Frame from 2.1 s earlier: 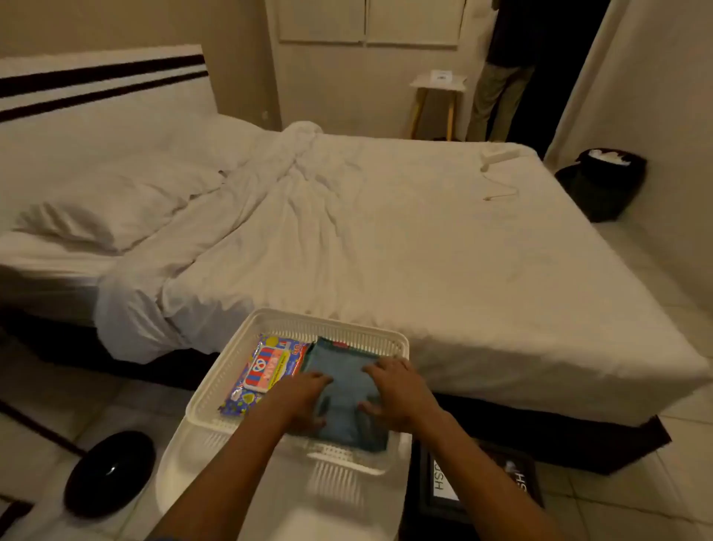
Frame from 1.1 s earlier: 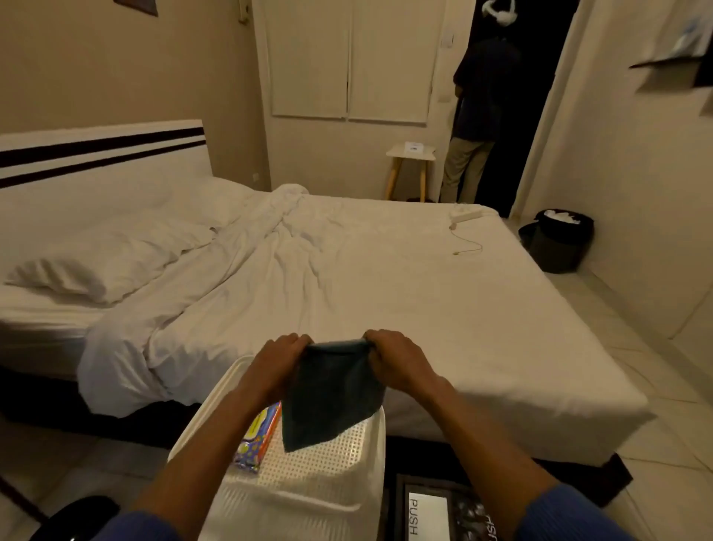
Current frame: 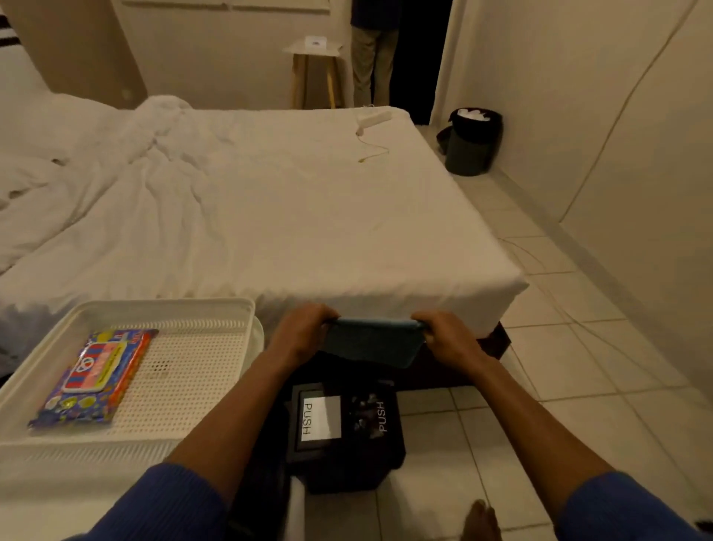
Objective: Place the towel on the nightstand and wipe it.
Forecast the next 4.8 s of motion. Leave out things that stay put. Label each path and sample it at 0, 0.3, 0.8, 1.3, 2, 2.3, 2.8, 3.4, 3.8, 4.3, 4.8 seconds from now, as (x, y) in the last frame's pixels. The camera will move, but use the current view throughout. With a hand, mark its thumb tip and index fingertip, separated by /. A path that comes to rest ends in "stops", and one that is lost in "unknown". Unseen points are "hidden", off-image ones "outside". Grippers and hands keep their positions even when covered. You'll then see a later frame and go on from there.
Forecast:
folded blue towel: (374, 340) (381, 371) (372, 402) (376, 418) (358, 401) (362, 399) (366, 402) (368, 403) (367, 397) (366, 395) (372, 393)
left hand: (326, 326)/(339, 322) (334, 369)/(349, 359) (342, 420)/(351, 411) (340, 449)/(351, 438) (317, 402)/(313, 377) (322, 396)/(316, 371) (326, 396)/(322, 371) stops
right hand: (423, 335)/(412, 333) (423, 370)/(405, 357) (421, 425)/(407, 408) (399, 450)/(403, 425) (356, 410)/(367, 378) (346, 403)/(353, 371) (352, 422)/(363, 390) (359, 427)/(367, 397) (354, 411)/(358, 382) (350, 413)/(346, 388) (352, 401)/(358, 373)

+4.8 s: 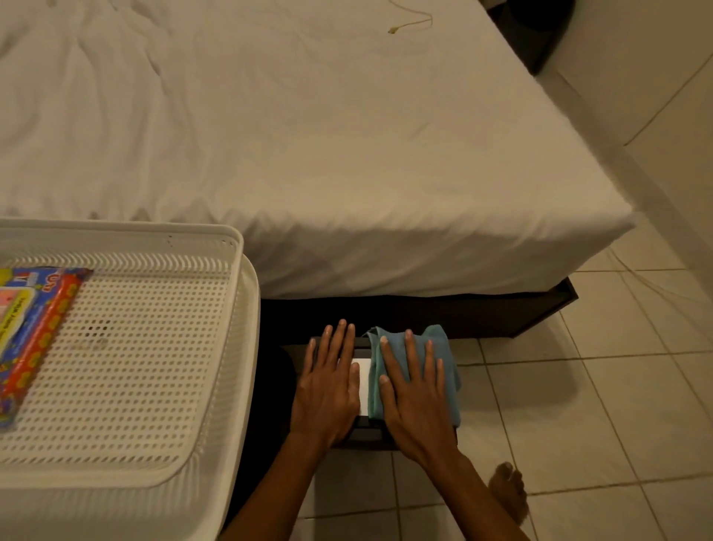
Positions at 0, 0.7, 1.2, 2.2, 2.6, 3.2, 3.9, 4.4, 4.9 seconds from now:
folded blue towel: (413, 368) (415, 376) (414, 366) (418, 368) (418, 368) (414, 367) (427, 369) (428, 369) (429, 382)
right hand: (385, 377)/(394, 339) (393, 402)/(406, 360) (399, 379)/(412, 340) (396, 384)/(420, 346) (395, 388)/(421, 350) (389, 378)/(403, 339) (417, 394)/(427, 355) (416, 399)/(428, 360) (417, 427)/(434, 387)

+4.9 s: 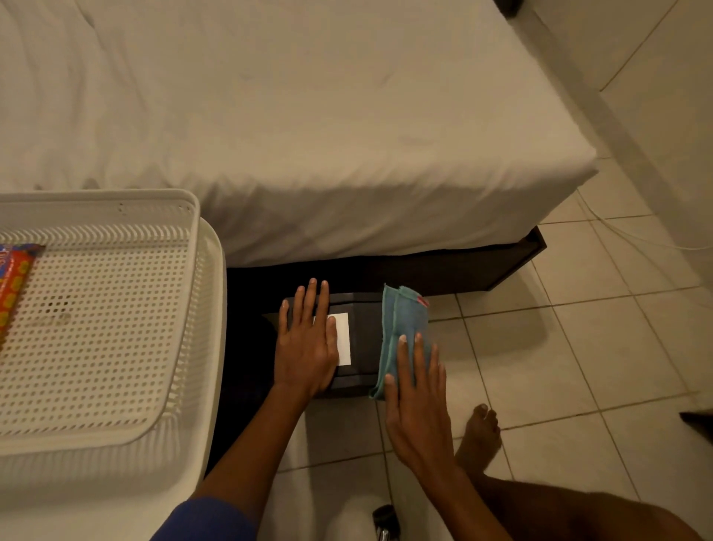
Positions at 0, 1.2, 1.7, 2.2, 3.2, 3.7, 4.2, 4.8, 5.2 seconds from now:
folded blue towel: (402, 335) (400, 316) (395, 320) (393, 324) (395, 322) (389, 315) (390, 319) stops
right hand: (391, 376)/(408, 339) (379, 328)/(397, 297) (372, 335)/(386, 304) (366, 337)/(377, 305) (359, 329)/(372, 295) (358, 329)/(367, 295) (361, 345)/(370, 310) (364, 335)/(372, 299) (363, 342)/(372, 309)

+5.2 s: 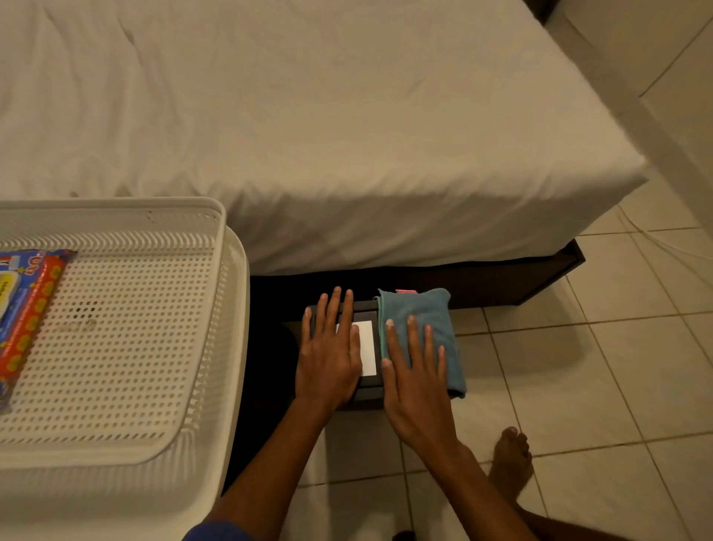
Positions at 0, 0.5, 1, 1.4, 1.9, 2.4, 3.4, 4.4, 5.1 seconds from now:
folded blue towel: (421, 337) (409, 324) (413, 319) (417, 323) (416, 326) (411, 330) (418, 328) stops
right hand: (388, 357)/(397, 322) (383, 342)/(405, 305) (394, 332)/(405, 322) (394, 350)/(398, 332) (386, 351)/(390, 336) (392, 368)/(391, 355) (388, 337)/(392, 329) (396, 348)/(398, 336) (388, 345)/(390, 334)

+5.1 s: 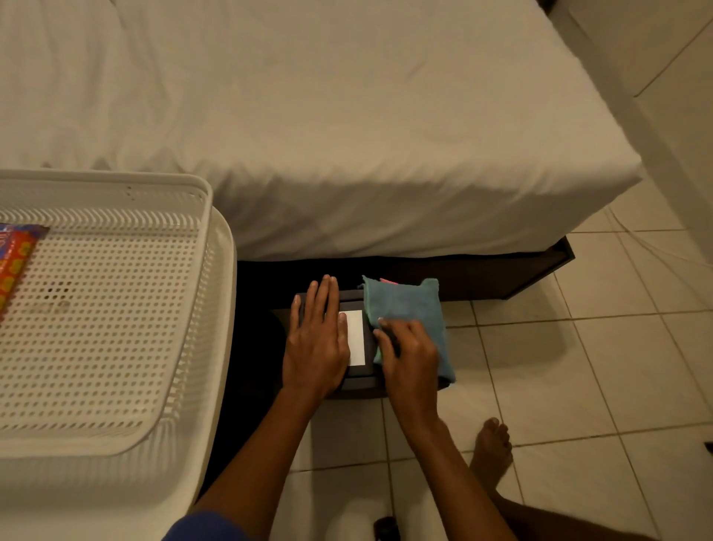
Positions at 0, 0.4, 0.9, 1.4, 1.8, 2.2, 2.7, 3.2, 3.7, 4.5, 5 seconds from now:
folded blue towel: (409, 319) (410, 324) (412, 321) (421, 320) (426, 322) (428, 322) (424, 296) (422, 298) (417, 310) (409, 321) (410, 331)
right hand: (378, 336)/(381, 325) (376, 338)/(379, 326) (402, 355)/(406, 341) (421, 359)/(426, 347) (420, 362)/(426, 349) (415, 360)/(420, 348) (414, 316)/(417, 305) (404, 309)/(409, 300) (376, 315)/(377, 304) (380, 356)/(384, 339) (449, 373)/(441, 335)

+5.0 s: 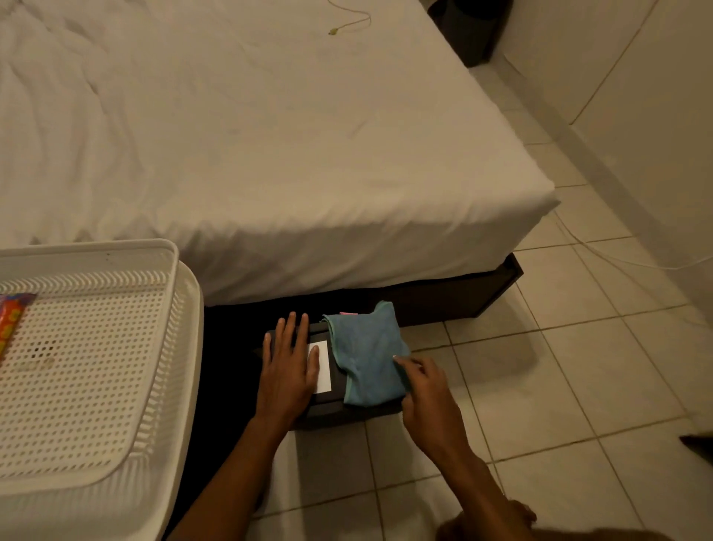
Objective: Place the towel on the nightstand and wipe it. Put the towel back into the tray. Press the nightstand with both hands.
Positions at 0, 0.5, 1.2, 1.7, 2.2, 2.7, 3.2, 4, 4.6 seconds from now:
folded blue towel: (370, 355) (370, 350) (373, 339) (361, 320) (247, 326) outside outside (43, 382) (35, 407)
left hand: (314, 348)/(302, 316) (367, 428)/(370, 396) (366, 354)/(364, 350) (297, 256)/(298, 260) (65, 290)/(83, 267) outside outside outside outside
right hand: (408, 391)/(397, 356) (403, 405)/(394, 363) (409, 369)/(402, 350) (383, 283)/(378, 255) (270, 207)/(272, 193) outside outside (96, 438)/(86, 428) (83, 425)/(99, 400)

